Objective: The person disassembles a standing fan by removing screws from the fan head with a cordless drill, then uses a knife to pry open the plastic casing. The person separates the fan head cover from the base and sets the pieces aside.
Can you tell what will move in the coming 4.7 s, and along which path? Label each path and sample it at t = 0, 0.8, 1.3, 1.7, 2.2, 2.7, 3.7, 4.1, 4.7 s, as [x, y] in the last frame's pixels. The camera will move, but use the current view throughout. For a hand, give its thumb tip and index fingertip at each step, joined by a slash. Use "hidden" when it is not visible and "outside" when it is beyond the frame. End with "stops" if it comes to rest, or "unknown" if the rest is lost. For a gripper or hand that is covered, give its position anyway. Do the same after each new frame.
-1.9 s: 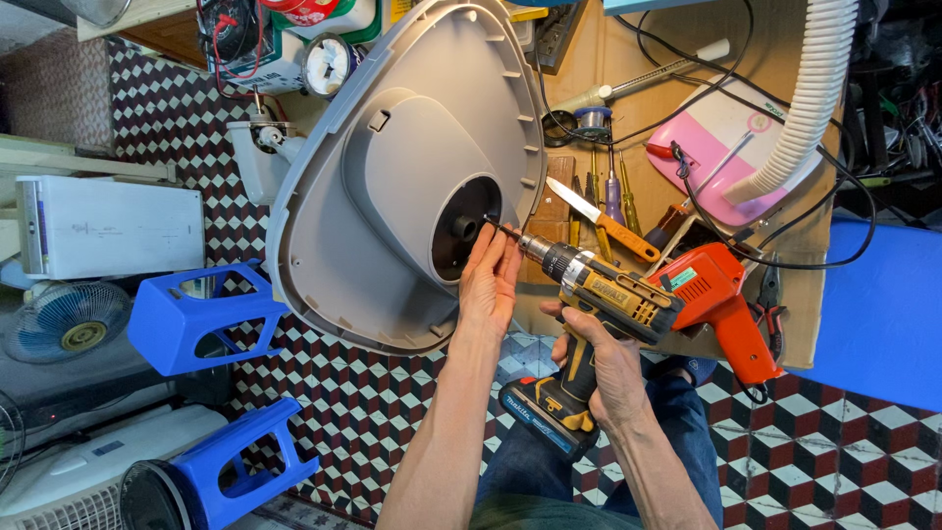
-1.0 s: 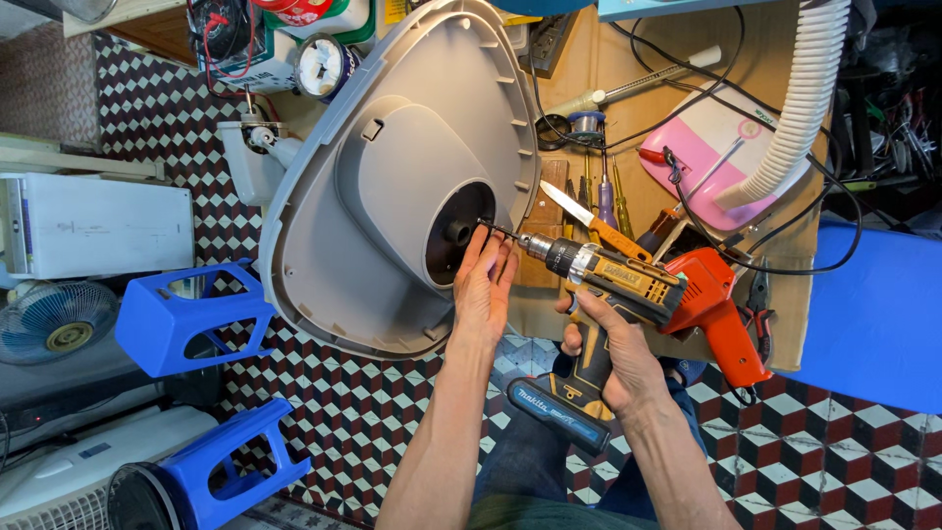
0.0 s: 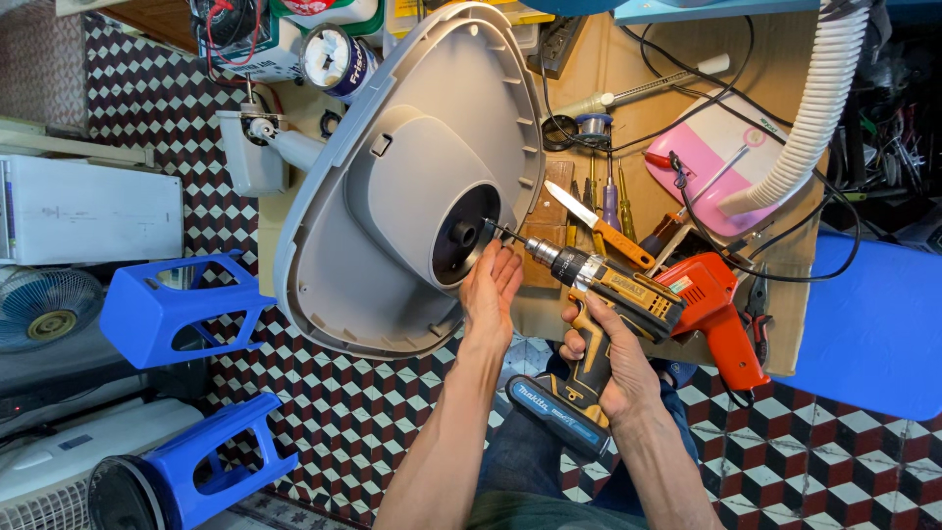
yellow and black cordless drill: [614, 293] [628, 308] [638, 331] [580, 343] [578, 344] [574, 351] stops
gray plastic fan base with stand: [412, 184] [412, 184] [412, 184] [422, 184] [422, 186] [422, 189] [430, 194] stops
left hand: [489, 249]/[498, 243] [501, 214]/[508, 218] [513, 257]/[532, 248] [476, 279]/[480, 265] [479, 281]/[480, 268] [477, 283]/[484, 273] [427, 336]/[424, 330] [429, 344]/[428, 335] [429, 342]/[431, 337]
right hand: [594, 300]/[583, 296] [601, 319]/[593, 308] [606, 352]/[600, 337] [549, 363]/[544, 347] [547, 366]/[546, 350] [546, 366]/[540, 362] [548, 365]/[541, 356] [549, 360]/[541, 356] [554, 359]/[542, 359]

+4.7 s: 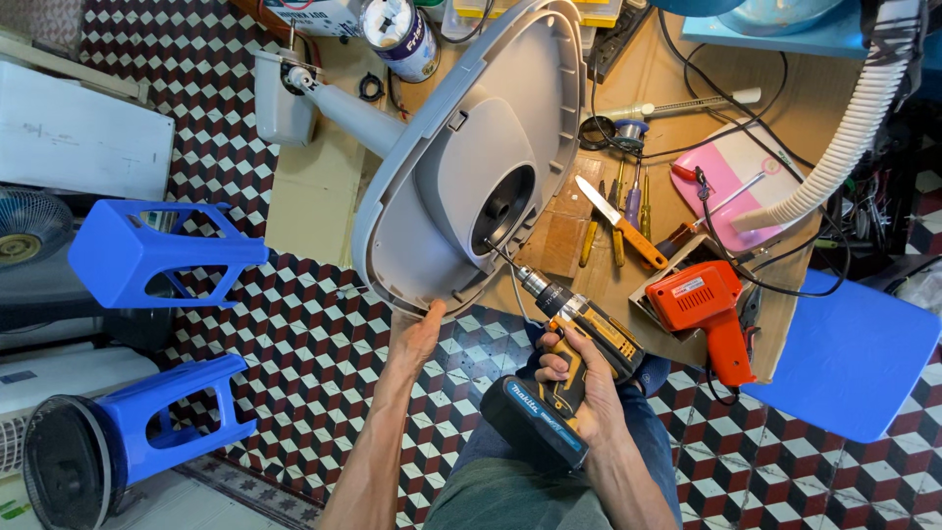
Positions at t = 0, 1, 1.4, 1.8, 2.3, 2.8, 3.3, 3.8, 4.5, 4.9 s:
yellow and black cordless drill: [589, 327] [599, 323] [665, 321] [720, 338] [662, 303] [646, 285] [642, 280] [644, 280] [663, 266] [660, 264]
gray plastic fan base with stand: [469, 163] [469, 168] [476, 164] [476, 164] [476, 164] [480, 154] [485, 152] [483, 152] [573, 161] [517, 165]
left hand: [441, 305]/[441, 301] [448, 315]/[434, 301] [548, 260]/[554, 254] [632, 204]/[637, 209] [532, 200]/[536, 186] [530, 195]/[529, 171] [543, 196]/[531, 172] [542, 199]/[529, 174] [544, 144]/[542, 87] [504, 101]/[469, 50]
right hand: [571, 331]/[556, 331] [583, 330]/[565, 328] [648, 332]/[628, 320] [695, 349]/[681, 333] [632, 315]/[598, 307] [607, 295]/[579, 291] [608, 288]/[587, 277] [610, 292]/[592, 283] [618, 285]/[597, 273] [618, 272]/[605, 276]

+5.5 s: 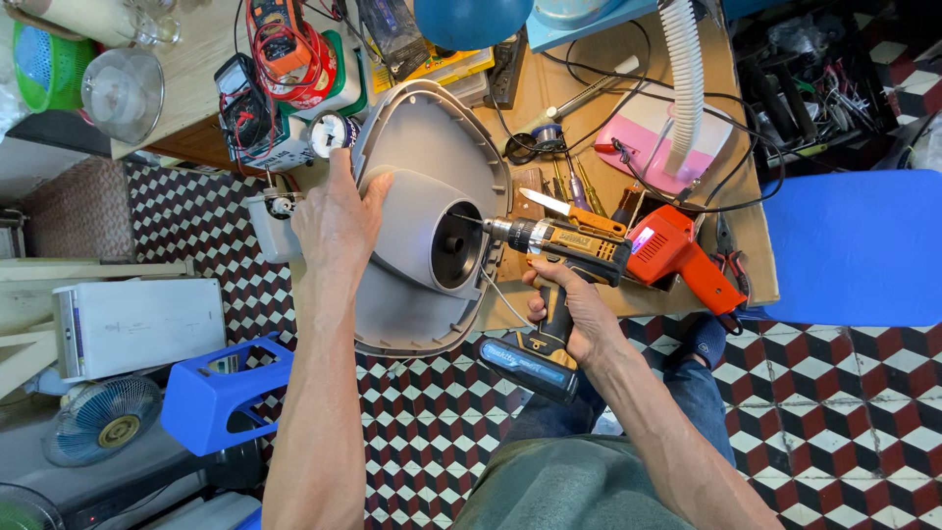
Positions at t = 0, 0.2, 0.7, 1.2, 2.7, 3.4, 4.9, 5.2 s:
yellow and black cordless drill: [570, 250] [571, 248] [573, 245] [587, 242] [859, 216] [805, 236] stops
gray plastic fan base with stand: [421, 221] [421, 221] [421, 222] [403, 224] [403, 224] [403, 224] [406, 248] [400, 255]
left hand: [388, 177]/[347, 152] [388, 179]/[346, 154] [387, 180]/[346, 155] [438, 249]/[434, 227] [605, 255]/[610, 249] [534, 310]/[531, 298] [376, 226]/[341, 220] [378, 241]/[339, 213]
right hand: [541, 264]/[539, 268] [540, 261]/[536, 270] [544, 258]/[540, 264] [558, 256]/[552, 262] [862, 266]/[921, 191] [826, 230]/[845, 198] [416, 231]/[402, 200] [405, 223]/[369, 214]

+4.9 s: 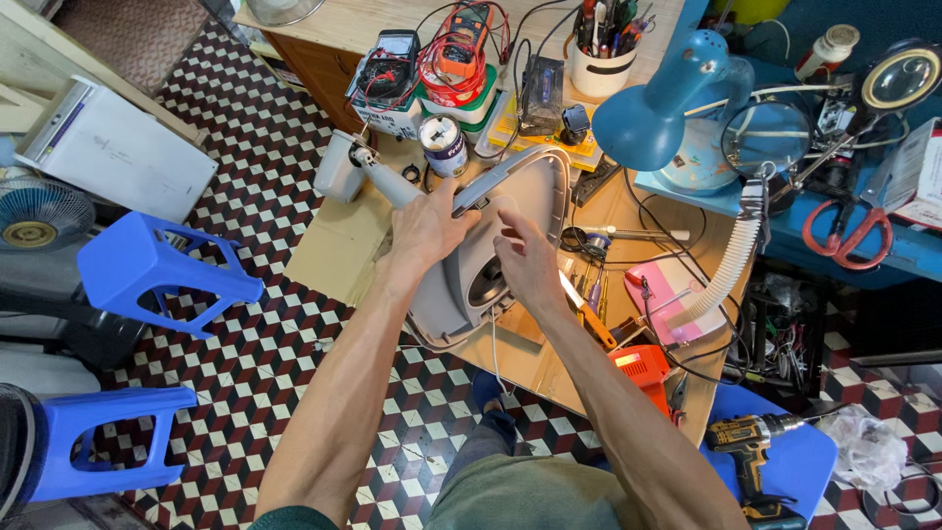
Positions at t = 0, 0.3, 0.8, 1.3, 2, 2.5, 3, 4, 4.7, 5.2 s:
orange-handled knife: [583, 306] hidden hidden hidden [584, 308] [559, 252] [515, 199] [503, 214] [493, 194] [510, 171]
left hand: [475, 217]/[451, 193] [470, 228]/[455, 187] [471, 222]/[462, 201] [474, 219]/[464, 193] [479, 220]/[460, 201] [470, 213]/[467, 202] [461, 219]/[451, 205] stops
right hand: [499, 241]/[503, 213] [504, 231]/[485, 206] [501, 241]/[491, 228] [506, 216]/[514, 217] [592, 316]/[597, 313] [569, 277]/[560, 248] [541, 205]/[513, 192] [520, 225]/[509, 201] [508, 209]/[504, 190] [509, 182]/[508, 174]

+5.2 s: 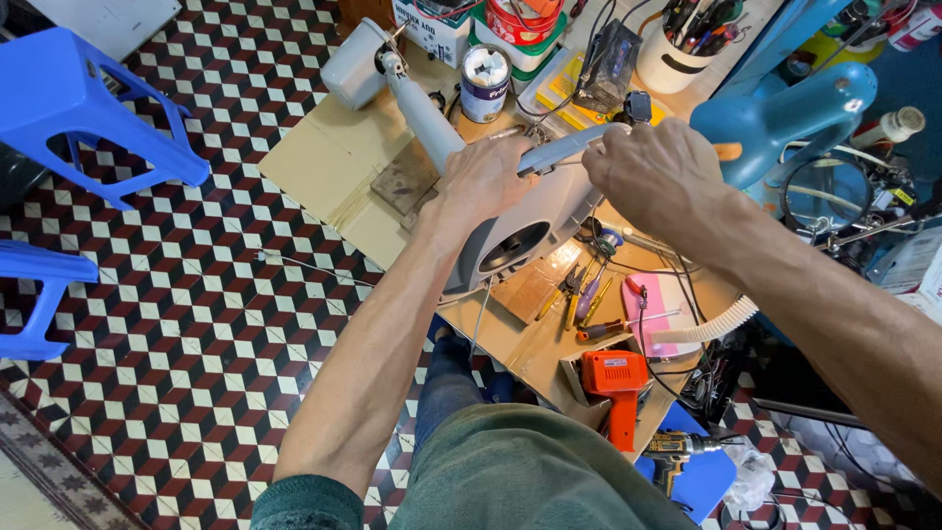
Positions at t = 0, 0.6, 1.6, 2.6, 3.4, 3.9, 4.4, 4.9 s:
orange-handled knife: [618, 159] [623, 163] [600, 228] [570, 189] [570, 189] [621, 207] [619, 161] [630, 179]
left hand: [534, 181]/[530, 162] [523, 186]/[517, 171] [522, 189]/[516, 166] [522, 193]/[511, 145] [506, 218]/[524, 181] [494, 231]/[523, 193] [498, 228]/[517, 195] [511, 220]/[517, 210]
right hand: [615, 170]/[613, 161] [596, 182]/[596, 172] [557, 195]/[562, 219] [565, 189]/[577, 205] [564, 192]/[581, 200] [584, 212]/[582, 197] [571, 194]/[569, 197] [579, 201]/[582, 188]

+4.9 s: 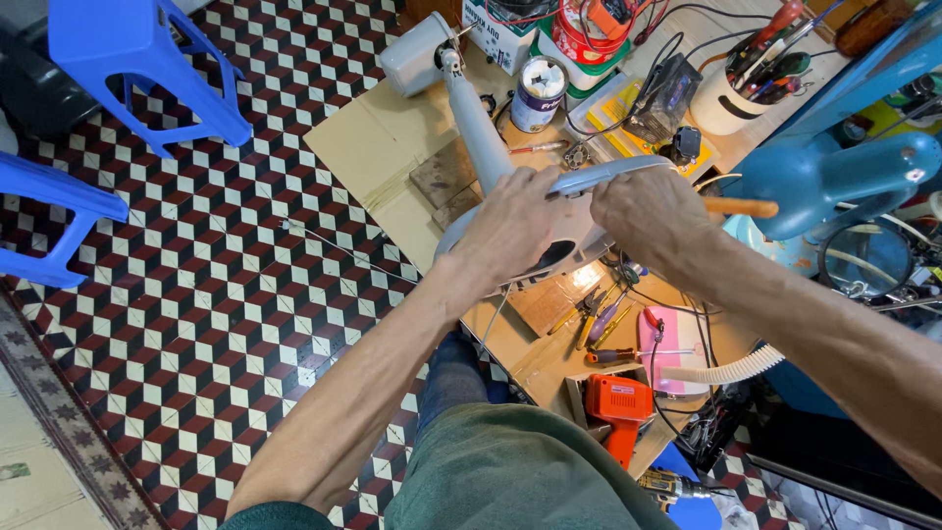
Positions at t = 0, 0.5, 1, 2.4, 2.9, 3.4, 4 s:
gray plastic fan base with stand: [555, 221] [533, 227] [543, 222] [556, 232] [579, 222] [553, 222] [545, 246]
orange-handled knife: [670, 202] [678, 162] [663, 237] [594, 273] [616, 266] [606, 263] [600, 287]
left hand: [545, 223]/[554, 214] [545, 196]/[541, 166] [549, 201]/[556, 159] [552, 221]/[533, 184] [659, 161]/[646, 104] [567, 30]/[582, 28] outside
right hand: [614, 215]/[620, 203] [620, 198]/[626, 193] [616, 227]/[623, 216] [575, 240]/[568, 260] [588, 246]/[589, 272] [591, 244]/[591, 278] [591, 276]/[588, 305]

